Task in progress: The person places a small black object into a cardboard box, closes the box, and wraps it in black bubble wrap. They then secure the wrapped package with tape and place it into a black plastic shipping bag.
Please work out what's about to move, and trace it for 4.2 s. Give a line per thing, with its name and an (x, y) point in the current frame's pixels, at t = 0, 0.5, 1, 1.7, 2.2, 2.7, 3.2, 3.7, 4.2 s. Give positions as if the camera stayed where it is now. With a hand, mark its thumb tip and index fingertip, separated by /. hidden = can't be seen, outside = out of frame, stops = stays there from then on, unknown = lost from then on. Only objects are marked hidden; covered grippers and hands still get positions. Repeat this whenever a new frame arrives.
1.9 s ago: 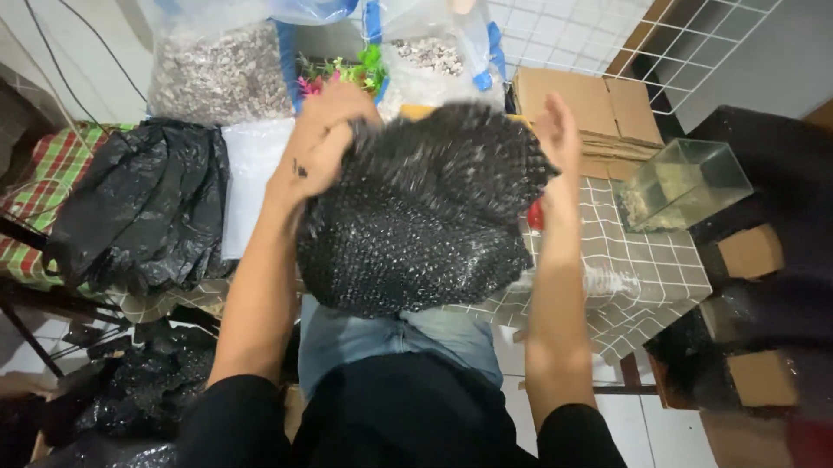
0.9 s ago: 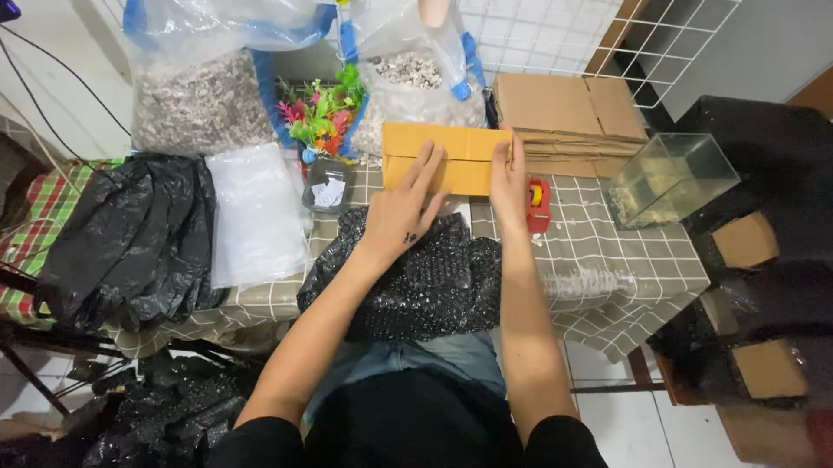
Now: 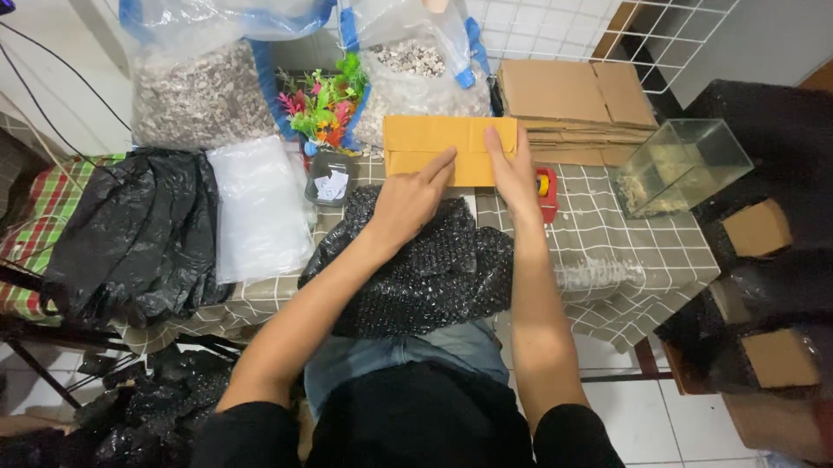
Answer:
black bubble wrap sheet: (410, 266) (398, 251) (400, 200) (401, 141) (409, 139) (409, 139) (426, 144) (420, 169) (409, 132)
yellow cardboard box: (450, 151) (492, 124) (597, 93) (422, 145) (425, 151) (429, 150) (440, 153) (440, 154) (418, 135)
left hand: (440, 181)/(452, 167) (411, 163)/(427, 164) unknown
right hand: (480, 124)/(502, 121) (550, 124)/(564, 126) (657, 147)/(681, 165) (477, 114)/(484, 104) (467, 118)/(473, 122) (439, 195)/(433, 191) (443, 239)/(443, 232) (449, 236)/(447, 236) (428, 144)/(435, 139)

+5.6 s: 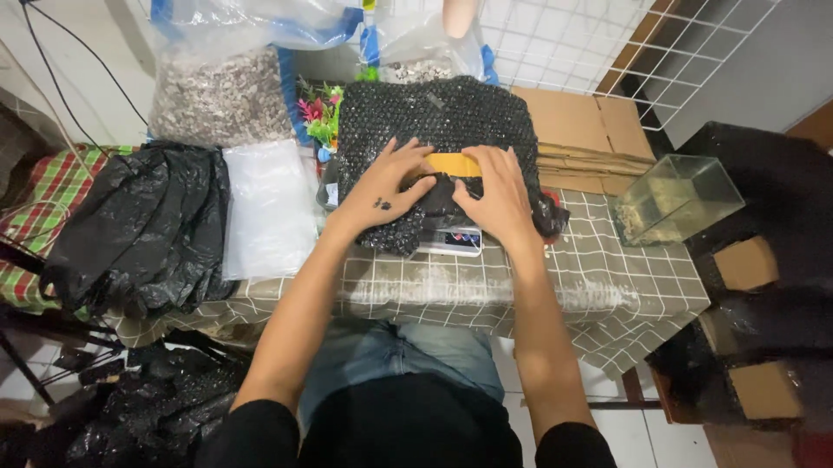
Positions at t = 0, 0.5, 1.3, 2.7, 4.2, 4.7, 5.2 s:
black bubble wrap sheet: (436, 166) (444, 159) (441, 149) (446, 182) (435, 177) (412, 153) (406, 155)
left hand: (435, 183)/(433, 177) (381, 192)/(390, 171) (453, 109)/(449, 81) (446, 193)/(455, 183) (422, 198)/(439, 193) (402, 187)/(412, 184) (524, 246)/(542, 216)
right hand: (456, 183)/(464, 152) (458, 175)/(471, 153) (453, 171)/(464, 150) (509, 200)/(521, 205) (482, 208)/(505, 188) (469, 193)/(479, 172) (560, 207)/(560, 210)

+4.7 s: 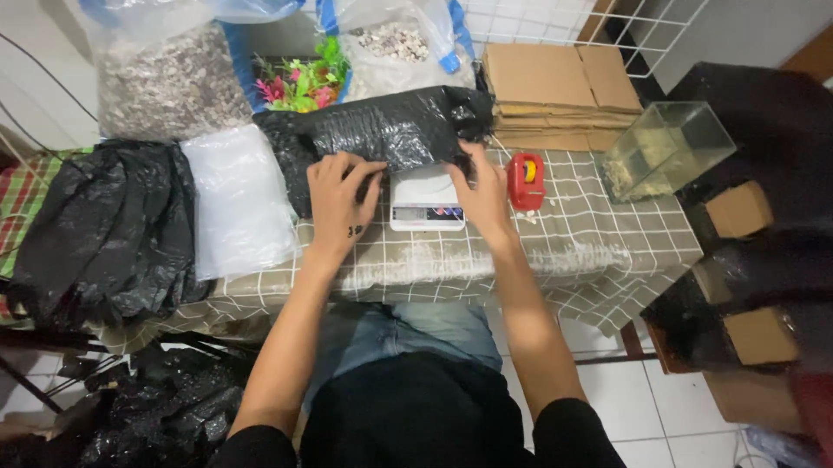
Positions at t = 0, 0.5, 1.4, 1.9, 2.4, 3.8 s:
left hand: (374, 170)/(384, 167) (510, 220)/(526, 187) (532, 212)/(546, 169) (527, 213)/(542, 181) (525, 213)/(550, 176) (369, 186)/(365, 155)
right hand: (448, 170)/(457, 146) (546, 174)/(546, 177) (541, 196)/(539, 204) (537, 201)/(537, 205) (546, 204)/(545, 202) (401, 187)/(401, 190)

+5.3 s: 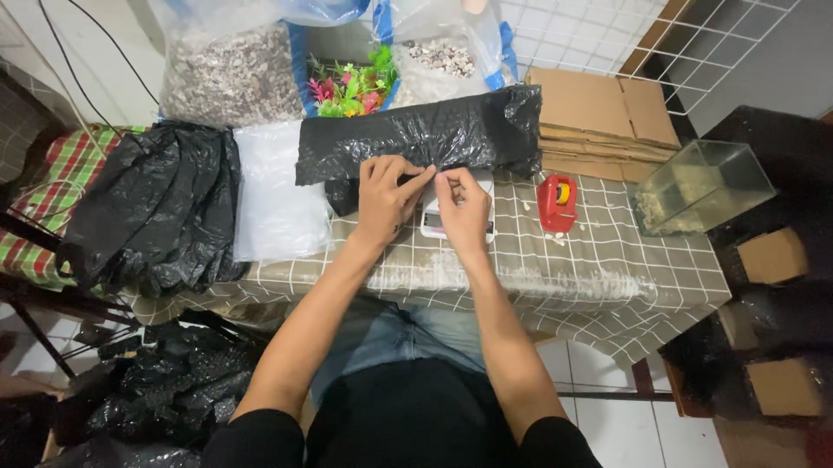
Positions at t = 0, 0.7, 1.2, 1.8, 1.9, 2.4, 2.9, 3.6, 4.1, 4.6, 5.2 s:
black bubble wrap sheet: (419, 138) (419, 137) (421, 137) (416, 138) (416, 138) (416, 138) (416, 138) (416, 138) (423, 139) (427, 138) (422, 169)
left hand: (424, 177)/(435, 170) (424, 175)/(433, 172) (425, 175)/(430, 173) (544, 231)/(571, 187) (559, 229)/(592, 177) (565, 230)/(597, 179) (560, 229)/(582, 189) (570, 236)/(591, 205) (446, 182)/(442, 96) (416, 207)/(370, 114) (412, 168)/(417, 158)
right hand: (439, 176)/(436, 180) (439, 171)/(437, 180) (457, 182)/(456, 187) (578, 196)/(577, 201) (577, 201)/(574, 205) (572, 205)/(573, 212) (571, 216)/(569, 221) (593, 216)/(597, 215) (517, 208)/(550, 179) (407, 190)/(439, 163) (455, 205)/(488, 136)

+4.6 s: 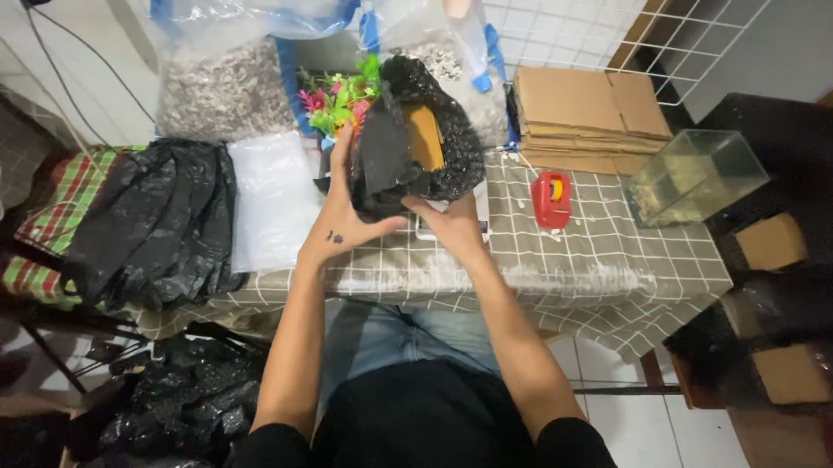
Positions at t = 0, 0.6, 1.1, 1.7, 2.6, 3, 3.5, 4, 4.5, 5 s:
black bubble wrap sheet: (414, 143) (409, 174) (404, 174) (397, 179) (392, 178) (394, 177) (395, 179) (391, 164) stops
left hand: (403, 212)/(352, 123) (396, 174)/(399, 163) (408, 195)/(404, 155) (385, 241)/(396, 196) (392, 174)/(393, 153) (390, 142)/(381, 131) (391, 137)/(401, 129) (379, 149)/(370, 142) (392, 146)/(376, 154) (398, 189)/(392, 169)
right hand: (396, 195)/(429, 167) (444, 208)/(472, 139) (412, 171)/(454, 100) (410, 175)/(451, 108) (402, 195)/(449, 128) (403, 188)/(449, 124) (403, 177)/(443, 121) (401, 166)/(444, 117) (398, 161)/(441, 116) (408, 150)/(453, 111)

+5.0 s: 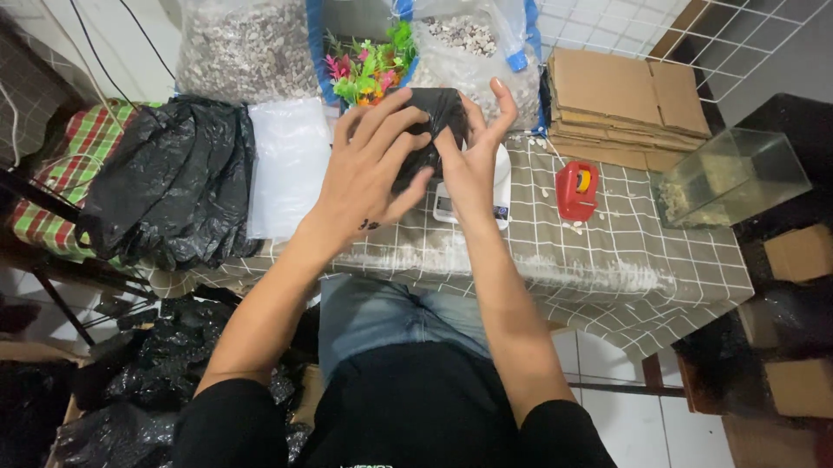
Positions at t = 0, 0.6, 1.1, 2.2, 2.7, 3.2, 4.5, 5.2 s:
black bubble wrap sheet: (419, 137) (413, 123) (411, 130) (416, 128) (371, 147) (445, 119) (407, 159) (407, 159)
left hand: (428, 163)/(424, 143) (428, 154)/(424, 133) (430, 172)/(425, 148) (432, 165)/(429, 143) (387, 173)/(329, 160) (351, 146)/(302, 115) (596, 194)/(620, 162) (581, 214)/(599, 177)
right hand: (439, 124)/(491, 86) (468, 134)/(462, 131) (436, 134)/(433, 147) (468, 160)/(475, 133) (447, 160)/(463, 141) (457, 179)/(491, 137) (607, 182)/(606, 184) (590, 188)/(585, 195)

